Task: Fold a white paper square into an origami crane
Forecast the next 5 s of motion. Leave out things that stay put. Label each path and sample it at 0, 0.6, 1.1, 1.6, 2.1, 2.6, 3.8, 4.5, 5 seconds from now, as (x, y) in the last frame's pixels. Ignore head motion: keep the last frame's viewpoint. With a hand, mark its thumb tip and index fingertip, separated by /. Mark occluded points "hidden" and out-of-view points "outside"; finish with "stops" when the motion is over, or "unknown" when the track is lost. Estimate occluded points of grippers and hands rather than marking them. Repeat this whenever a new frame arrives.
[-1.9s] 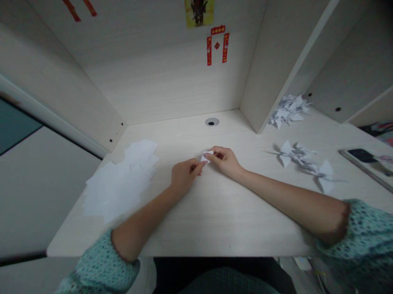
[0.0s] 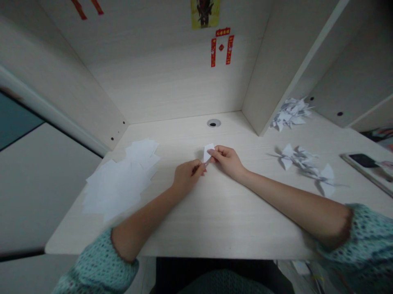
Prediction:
white folded paper crane: (208, 153) (207, 162) (204, 161) (202, 159) (205, 160) (205, 159) (199, 156) stops
left hand: (206, 164)/(205, 173) (207, 165)/(207, 159) (204, 163)/(203, 156) (202, 161)/(200, 154) (205, 164)/(201, 159) (204, 163)/(202, 163) (200, 159)/(197, 150) stops
right hand: (209, 151)/(212, 159) (207, 154)/(210, 163) (207, 155)/(208, 153) (206, 157)/(208, 156) (206, 155)/(208, 155) (206, 156)/(206, 155) (204, 160)/(205, 161) (205, 159)/(206, 160) (205, 156)/(208, 160)

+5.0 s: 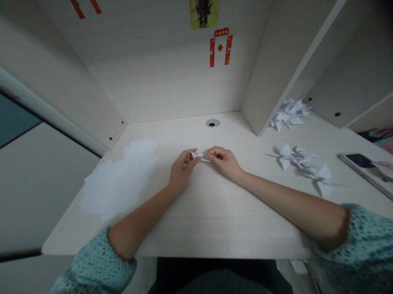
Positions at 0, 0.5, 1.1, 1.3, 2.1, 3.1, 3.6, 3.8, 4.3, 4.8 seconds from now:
left hand: (199, 158)/(197, 151) (205, 165)/(199, 149) (203, 163)/(198, 152) (202, 162)/(198, 153) (200, 161)/(199, 154) (196, 160)/(196, 148) (197, 162)/(200, 151) (200, 161)/(200, 152) (199, 159)/(200, 155) (198, 158)/(198, 153)
right hand: (204, 156)/(206, 160) (203, 160)/(204, 162) (205, 156)/(206, 158) (207, 154)/(206, 155) (206, 155)/(206, 154) (208, 153)/(205, 152) stops

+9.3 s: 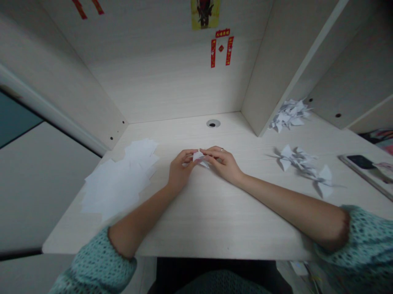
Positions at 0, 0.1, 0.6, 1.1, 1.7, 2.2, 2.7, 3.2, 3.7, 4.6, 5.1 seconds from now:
left hand: (200, 160)/(198, 153) (201, 161)/(198, 153) (198, 163)/(199, 153) (200, 165)/(204, 153) (204, 163)/(203, 155) (203, 164)/(205, 156) (203, 164)/(205, 156) (205, 167)/(202, 149) (203, 165)/(205, 153) (202, 163)/(201, 150) (201, 162)/(200, 151)
right hand: (206, 157)/(200, 152) (205, 157)/(200, 152) (201, 164)/(199, 152) (202, 163)/(201, 153) (203, 163)/(200, 155) (204, 162)/(202, 157) (203, 162)/(202, 156) (204, 159)/(203, 153) (205, 161)/(202, 155) (208, 158)/(202, 155) (207, 158)/(203, 156)

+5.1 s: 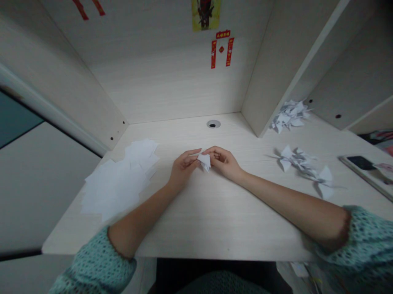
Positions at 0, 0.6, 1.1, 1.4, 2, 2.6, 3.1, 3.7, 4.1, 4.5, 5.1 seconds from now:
left hand: (201, 162)/(201, 151) (200, 158)/(200, 152) (199, 159)/(199, 153) (198, 158)/(199, 152) (198, 157)/(202, 154) (198, 157)/(203, 154) (202, 161)/(201, 155) (199, 159)/(196, 159) stops

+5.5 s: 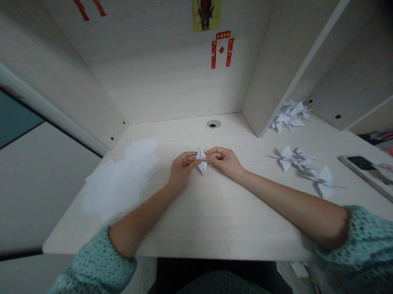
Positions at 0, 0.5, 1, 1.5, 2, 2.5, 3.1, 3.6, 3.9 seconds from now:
left hand: (202, 160)/(199, 155) (202, 161)/(200, 157) (203, 161)/(202, 163) stops
right hand: (205, 160)/(205, 156) (204, 160)/(205, 155) (203, 162)/(204, 156) (202, 162)/(201, 161) (201, 165)/(201, 166) stops

